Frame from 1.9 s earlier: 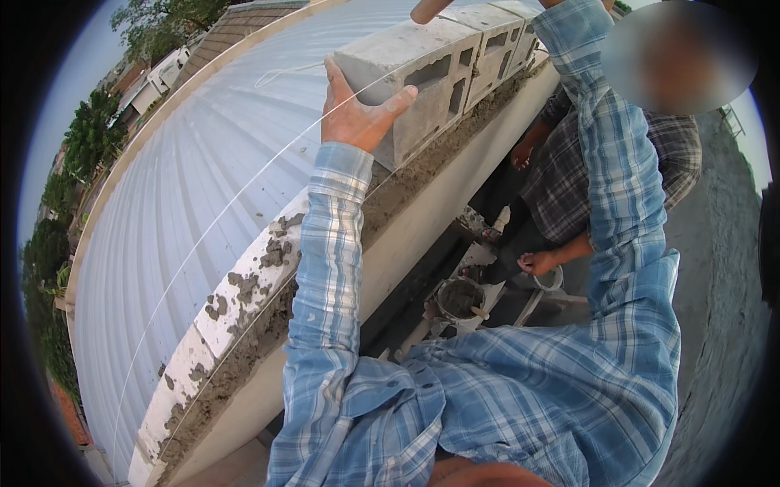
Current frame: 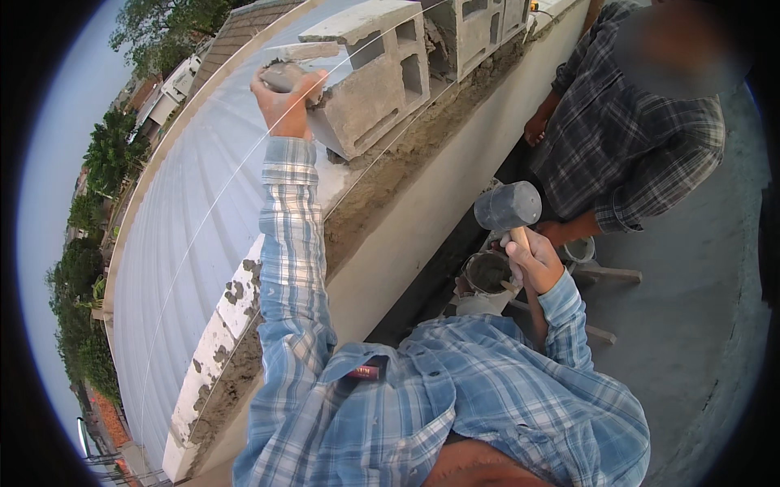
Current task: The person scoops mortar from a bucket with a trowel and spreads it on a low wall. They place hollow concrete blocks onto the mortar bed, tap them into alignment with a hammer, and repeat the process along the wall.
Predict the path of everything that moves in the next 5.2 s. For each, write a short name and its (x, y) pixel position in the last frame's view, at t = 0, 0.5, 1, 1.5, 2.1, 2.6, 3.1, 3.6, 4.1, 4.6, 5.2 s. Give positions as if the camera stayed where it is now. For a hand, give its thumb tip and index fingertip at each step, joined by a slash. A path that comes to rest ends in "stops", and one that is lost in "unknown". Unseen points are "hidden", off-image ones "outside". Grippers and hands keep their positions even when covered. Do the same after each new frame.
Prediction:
rubber mallet with wooden handle: (517, 231) (477, 160) (487, 210) (493, 309) (506, 264) (517, 219) (461, 95) (526, 184) (360, 145) (420, 118) (398, 170)
hollow concrete block: (372, 79) (372, 79) (372, 79) (372, 79) (372, 79) (372, 79) (376, 84) (295, 120) (206, 237) (256, 376) (311, 413)
flat broken concrete fragment: (285, 77) (226, 132) (233, 210) (257, 241) (251, 248) (246, 253) stops
left hand: (312, 73)/(273, 68) (211, 121)/(228, 104) (261, 214)/(220, 197) (289, 253)/(245, 217) (342, 149)/(280, 91) (373, 118)/(308, 82) (360, 119)/(323, 94) (267, 129)/(247, 121) (204, 270)/(209, 233) (282, 372)/(267, 331) (364, 430)/(347, 445)
right hand: (512, 242)/(505, 250) (466, 158)/(464, 165) (477, 212)/(479, 217) (486, 323)/(493, 319) (515, 336)/(522, 330) (506, 234)/(513, 229) (436, 95)/(444, 94) (509, 186)/(514, 180) (340, 132)/(351, 132) (420, 114)/(419, 103) (411, 193)/(403, 181)

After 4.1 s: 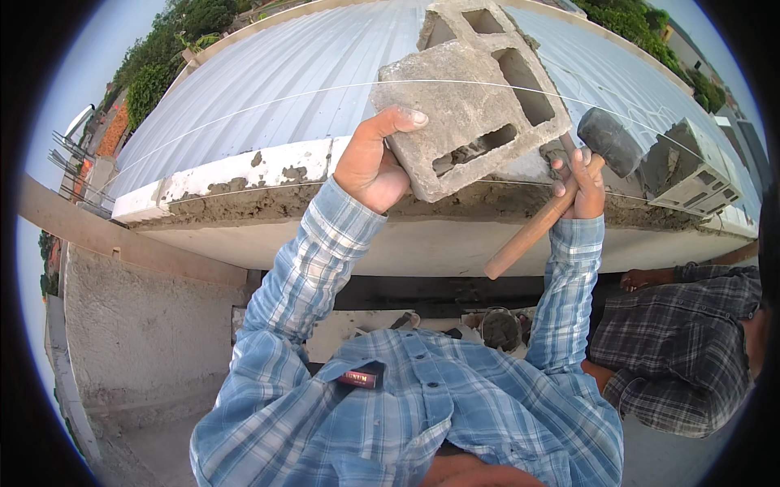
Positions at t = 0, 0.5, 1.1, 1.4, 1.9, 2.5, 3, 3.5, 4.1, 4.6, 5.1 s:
rubber mallet with wooden handle: (579, 177) (612, 202) (572, 216) (537, 266) (583, 316) (564, 313) (550, 321) (528, 333) (488, 336) (494, 355) (500, 375)
hollow concrete block: (473, 103) (395, 251) (390, 319) (336, 315) (294, 343) (315, 335) (320, 333) (315, 335) hidden hidden hidden
flat broken concrete fragment: (417, 139) (417, 139) (417, 139) (417, 139) (417, 139) (417, 139) (417, 139) (417, 139) (417, 139) (444, 142) (362, 137)
left hand: (421, 116)/(435, 97) (419, 264)/(410, 215) (397, 370)/(346, 362) (345, 355)/(315, 348) (313, 357)/(295, 361) (325, 347)/(311, 346) (333, 353)/(316, 343) (353, 350)/(347, 350) (380, 298)/(381, 292) (420, 158)/(452, 124) (369, 172)/(382, 107)
right hand: (578, 154)/(582, 163) (615, 200)/(621, 194) (563, 239)/(566, 225) (547, 279)/(544, 268) (589, 335)/(588, 325) (560, 333)/(566, 325) (547, 337)/(552, 330) (529, 349)/(533, 342) (481, 353)/(490, 348) (603, 305)/(597, 299) (515, 358)/(519, 357)

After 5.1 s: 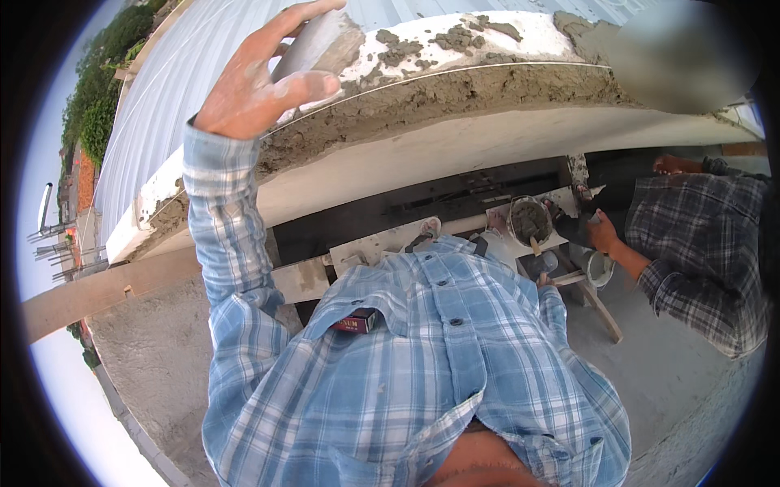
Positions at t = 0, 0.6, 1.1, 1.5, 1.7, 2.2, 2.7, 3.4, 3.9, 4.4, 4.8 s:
rubber mallet with wooden handle: (542, 269) (500, 316) (466, 354) (449, 367) (448, 366) (463, 363) (464, 366) (470, 360) (465, 362) (483, 247) (444, 240)
flat broken concrete fragment: (319, 49) (437, 245) (443, 258) (451, 254) (456, 242) (453, 237) (464, 244) (466, 226) hidden hidden hidden
left hand: (346, 89)/(334, 5) (444, 217)/(462, 229) (458, 232)/(465, 247) (465, 225)/(475, 243) (466, 218)/(474, 233) (456, 218)/(469, 228) (466, 222)/(476, 237) (473, 210)/(470, 217) (453, 225)/(443, 228) (491, 238)/(489, 243) (450, 236)/(448, 241)
right hand: (554, 248)/(557, 247) (484, 332)/(484, 325) (448, 358)/(456, 361) (430, 371)/(435, 377) (446, 323)/(452, 329) (489, 233)/(494, 233) (493, 234)/(496, 233) (496, 231)/(498, 233) (455, 353)/(462, 357) (498, 252)/(493, 254) (531, 245)/(532, 244)

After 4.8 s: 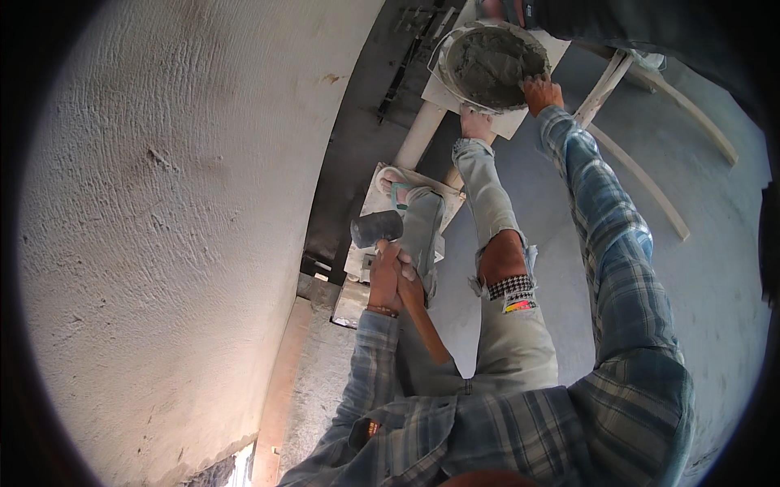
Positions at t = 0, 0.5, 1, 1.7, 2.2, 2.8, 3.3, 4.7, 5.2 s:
rubber mallet with wooden handle: (392, 262) (397, 293) (391, 289) (388, 292) outside (163, 486) (166, 459) outside outside
pointed trowel with wooden handle: (524, 78) (532, 72) (535, 139) (566, 200) (574, 199) (614, 212) (659, 231) hidden hidden
left hand: (395, 245)/(400, 252) (397, 277)/(399, 280) (389, 271)/(395, 277) (389, 270)/(394, 277) outside/(319, 486) outside (178, 465)/(172, 474) unknown
right hand: (527, 92)/(528, 87) (529, 94)/(530, 86) (543, 167)/(549, 163) (560, 216)/(568, 212) (567, 239)/(577, 225) (589, 213)/(595, 195) (645, 286)/(654, 257) unknown

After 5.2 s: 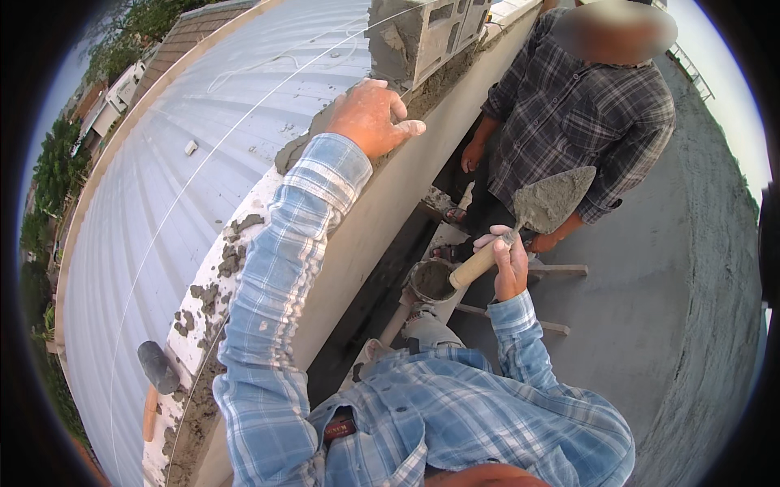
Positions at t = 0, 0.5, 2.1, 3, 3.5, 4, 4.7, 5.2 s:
pointed trowel with wooden handle: (534, 217) (561, 156) outside outside outside (473, 47) (409, 46) (400, 56)
left hand: (414, 126)/(385, 101) (416, 143)/(386, 120) (425, 44)/(367, 10) (425, 44)/(368, 5) (404, 271)/(376, 178) (338, 100)/(342, 102) (355, 50)/(368, 55) (360, 63)/(372, 58)
right hand: (502, 239)/(494, 227) (520, 164)/(518, 153) outside outside outside (491, 102)/(503, 83) (438, 83)/(447, 74) (433, 80)/(441, 69)

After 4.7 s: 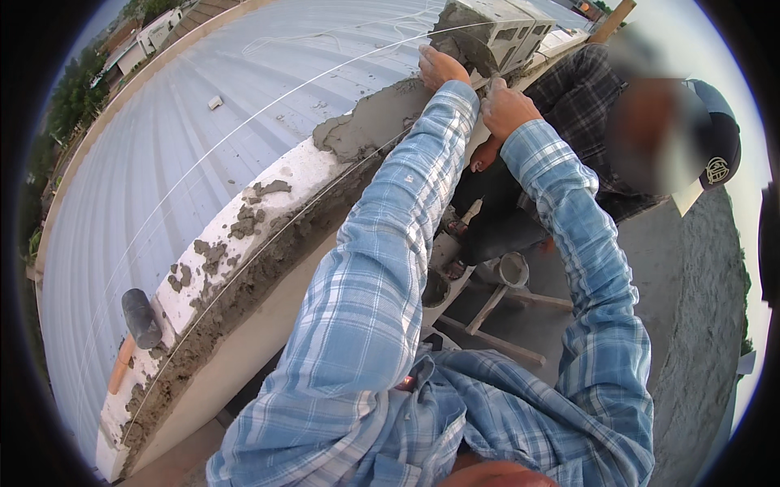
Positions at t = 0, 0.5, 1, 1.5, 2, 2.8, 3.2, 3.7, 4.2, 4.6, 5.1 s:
pointed trowel with wooden handle: (473, 58) (462, 65) (468, 85) (514, 214) (477, 291) (447, 72) (446, 91) (396, 131) (365, 115) (389, 175) hidden
left hand: (419, 47)/(426, 55) (418, 61)/(429, 59) (419, 61)/(430, 68) (469, 138)/(466, 142) (416, 269)/(414, 270) (370, 160)/(342, 102) (376, 164)/(347, 96) (368, 160)/(357, 88) (310, 129)/(311, 78) (297, 162)/(298, 119) (286, 123)/(301, 96)
right hand: (491, 100)/(499, 94) (487, 96)/(496, 88) (480, 120)/(483, 111) (500, 249)/(508, 234) (467, 305)/(476, 299) (461, 97)/(471, 94) (457, 123)/(449, 112) (395, 141)/(405, 144) (362, 124)/(357, 126) (365, 176)/(367, 166) (405, 172)/(399, 184)

